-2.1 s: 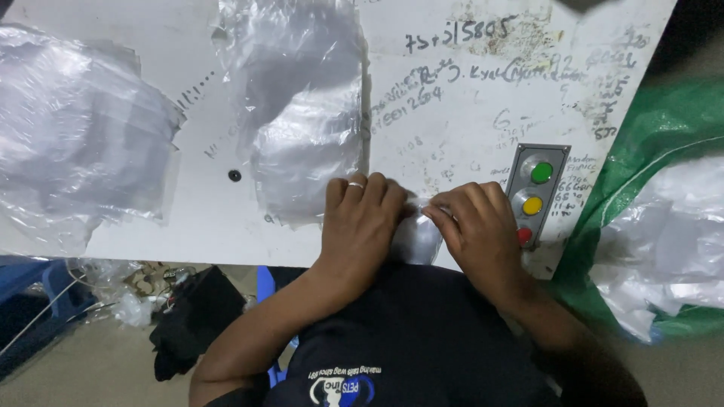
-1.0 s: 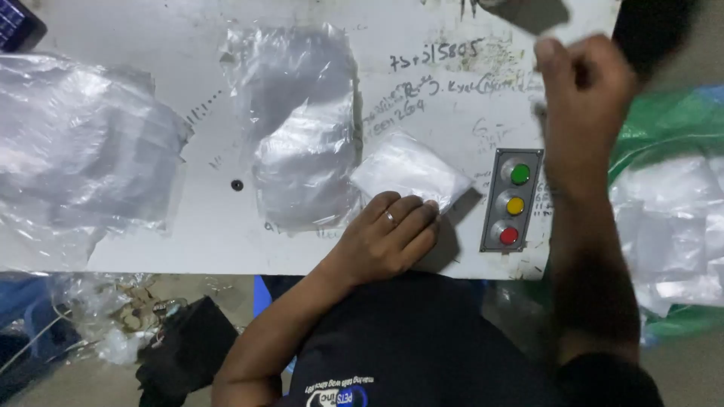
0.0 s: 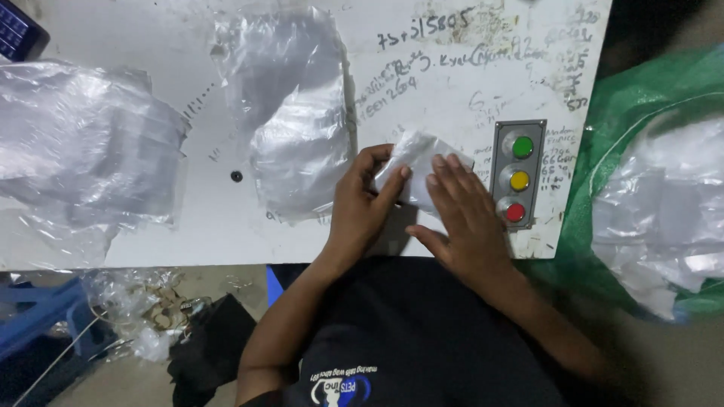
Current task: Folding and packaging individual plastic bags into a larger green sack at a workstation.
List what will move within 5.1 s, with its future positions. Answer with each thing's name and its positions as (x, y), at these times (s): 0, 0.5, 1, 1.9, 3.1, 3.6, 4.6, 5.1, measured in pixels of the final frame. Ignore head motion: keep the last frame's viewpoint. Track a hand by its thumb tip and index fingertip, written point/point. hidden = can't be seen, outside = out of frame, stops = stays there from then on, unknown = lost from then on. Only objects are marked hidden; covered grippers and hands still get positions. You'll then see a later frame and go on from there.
folded packet of clear plastic bags: (422, 170) (551, 169) hidden hidden hidden hidden hidden hidden
bundle of clear plastic bags: (290, 115) (290, 115) (313, 114) (375, 243) (423, 178) (422, 183) (371, 163) (370, 176)
single clear plastic bag: hidden hidden hidden hidden (133, 164) (186, 167) (349, 146) (351, 167)
left hand: (408, 170)/(397, 148) (373, 177)/(370, 159) (297, 122)/(279, 114) (367, 274)/(356, 241) (114, 176)/(140, 186) (190, 177)/(195, 170) (396, 160)/(383, 167) (411, 186)/(406, 183)
right hand: (411, 223)/(435, 173) (541, 207)/(555, 191) (503, 175)/(537, 142) (412, 267)/(379, 240) (403, 197)/(420, 151) (404, 199)/(418, 160) (388, 204)/(385, 167) (400, 179)/(397, 187)

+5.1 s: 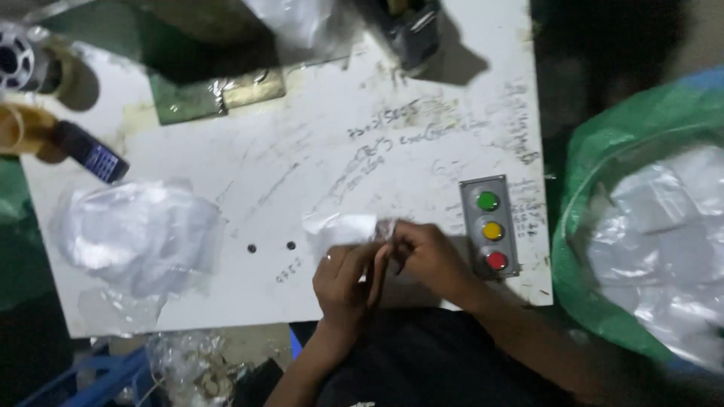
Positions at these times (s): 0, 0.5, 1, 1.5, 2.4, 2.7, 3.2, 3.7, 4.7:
bundle of clear plastic bags: (360, 237) (339, 207) (339, 228) (341, 248) (338, 283) (287, 247) (307, 247) (340, 242) (362, 250)
left hand: (385, 245)/(381, 243) (356, 234)/(339, 201) (338, 225)/(328, 214) (332, 237)/(326, 235) (319, 281)/(312, 275) (304, 277)/(299, 285) (330, 269)/(327, 282) (345, 253)/(340, 264) (333, 257)/(330, 234)
right hand: (388, 237)/(388, 243) (362, 226)/(370, 201) (359, 285)/(341, 252) (360, 296)/(339, 267) (369, 252)/(373, 230) outside (454, 63)/(470, 85) (357, 245)/(375, 242) (389, 271)/(412, 201)

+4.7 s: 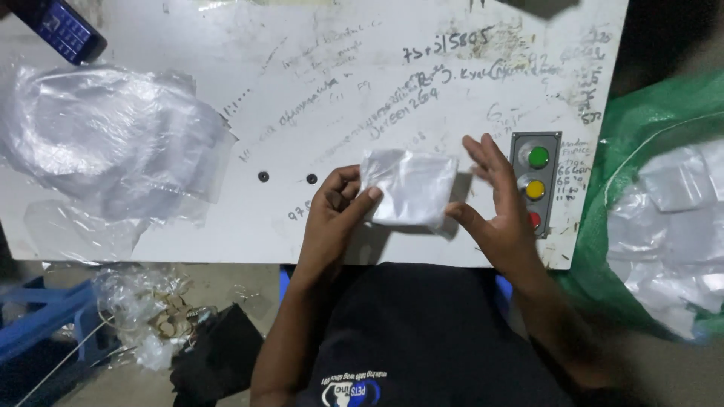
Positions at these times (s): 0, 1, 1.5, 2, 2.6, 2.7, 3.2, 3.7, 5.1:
large green woven sack: (658, 215) (658, 215) outside outside outside outside (624, 224) stops
left hand: (379, 190)/(372, 166) (405, 180)/(404, 170) (412, 186)/(411, 176) (433, 197)/(429, 184) (442, 189)/(440, 175) (425, 191)/(426, 177) outside outside (392, 262)/(376, 298)
right hand: (442, 214)/(477, 142) (639, 194)/(686, 158) (614, 169)/(608, 181) (708, 237)/(672, 228) (685, 240)/(660, 253) (668, 223)/(672, 250) (424, 130)/(429, 95) outside (447, 246)/(454, 217)

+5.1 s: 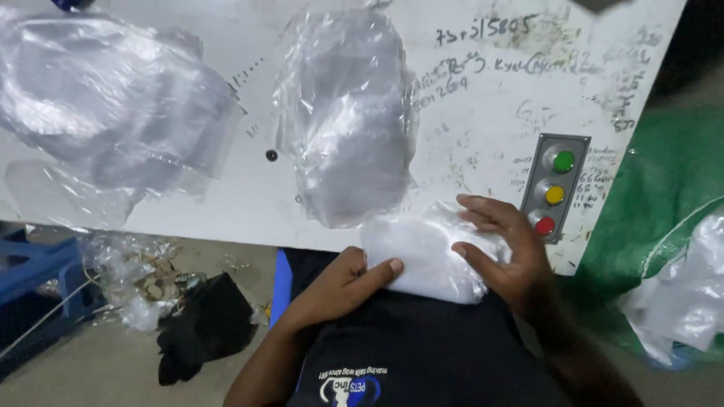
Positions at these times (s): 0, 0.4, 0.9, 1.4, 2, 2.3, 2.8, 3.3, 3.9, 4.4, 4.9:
bundle of clear plastic bags: (430, 254) (418, 247) (425, 188) (480, 181) (480, 175) (476, 178) (478, 185) (427, 209) (530, 184) (477, 197) (500, 194)
single clear plastic bag: hidden hidden hidden hidden (191, 114) (199, 128) (213, 138) (376, 218) (429, 164) (494, 157) (471, 155)
left hand: (397, 264)/(378, 300) (408, 273)/(391, 245) (427, 195)/(431, 193) (406, 376)/(446, 286) (196, 134)/(197, 146) (202, 140)/(203, 139) (205, 143)/(200, 145) (362, 197)/(355, 186) (425, 180)/(403, 182) (446, 167)/(450, 173) (508, 199)/(508, 194)
right hand: (455, 250)/(465, 221) (478, 278)/(433, 239) (445, 232)/(461, 193) (460, 201)/(479, 164) (472, 198)/(488, 166) (468, 197)/(483, 162) (468, 206)/(479, 176) (435, 230)/(432, 193) (511, 205)/(527, 166) (473, 215)/(486, 188) (498, 200)/(511, 167)

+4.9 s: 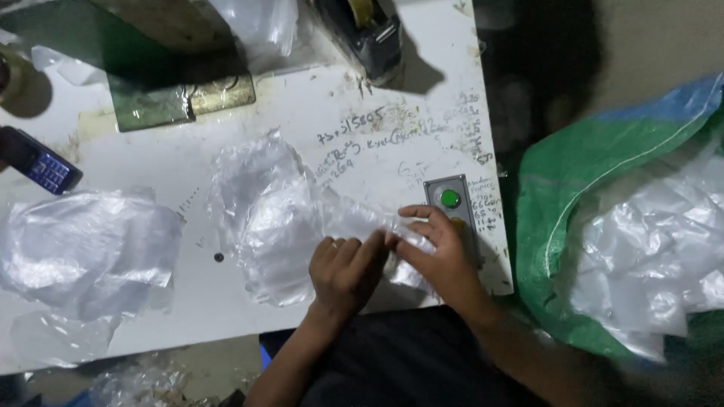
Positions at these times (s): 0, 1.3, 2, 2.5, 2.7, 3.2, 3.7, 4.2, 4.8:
bundle of clear plastic bags: (390, 243) (376, 202) (382, 250) (378, 268) (380, 262) (336, 197) (342, 193) (368, 203) (379, 239)
left hand: (389, 246)/(389, 242) (374, 214)/(377, 198) (380, 241)/(381, 236) (371, 247)/(364, 245) (371, 239)/(362, 240) (354, 224)/(350, 229) (368, 225)/(370, 229) (380, 223)/(376, 224) (366, 228)/(359, 209)
right hand: (396, 249)/(400, 220) (394, 212)/(391, 187) (397, 266)/(400, 222) (392, 254)/(394, 244) (390, 247)/(391, 234) (402, 33)/(414, 22) (399, 58)/(416, 78) (401, 216)/(404, 235) (380, 221)/(410, 235)

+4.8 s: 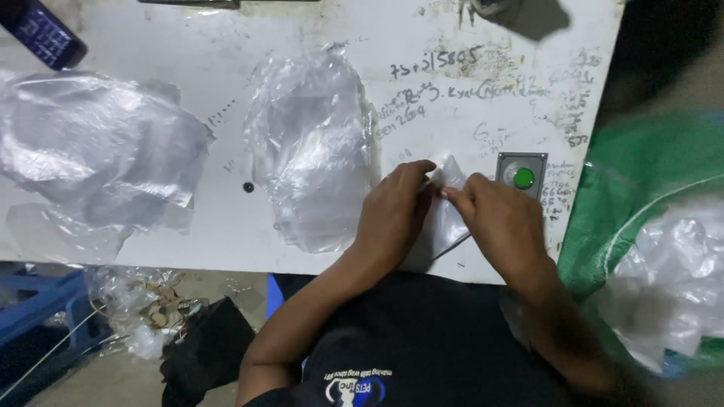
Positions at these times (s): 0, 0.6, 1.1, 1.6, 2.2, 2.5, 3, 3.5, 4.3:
bundle of clear plastic bags: (445, 209) (450, 195) stops
bundle of clear plastic bags: (311, 153) (321, 142) (386, 284) (387, 284) (420, 187) (380, 224) (424, 199) (447, 189) (337, 238)
single clear plastic bag: hidden hidden hidden hidden hidden hidden (160, 142) (226, 194) (272, 225)
left hand: (432, 193)/(431, 170) (327, 154)/(269, 129) (337, 282)/(355, 278) (353, 289)/(342, 298) (357, 245)/(333, 215) (348, 252)/(348, 237) (143, 145)/(156, 159) (216, 198)/(220, 203) (237, 276)/(221, 260)
right hand: (447, 188)/(472, 210) (334, 256)/(326, 207) (392, 294)/(394, 233) (397, 281)/(374, 285) (397, 228)/(406, 210) (369, 258)/(365, 215) (388, 216)/(404, 182) (397, 220)/(418, 176) (319, 249)/(322, 231)

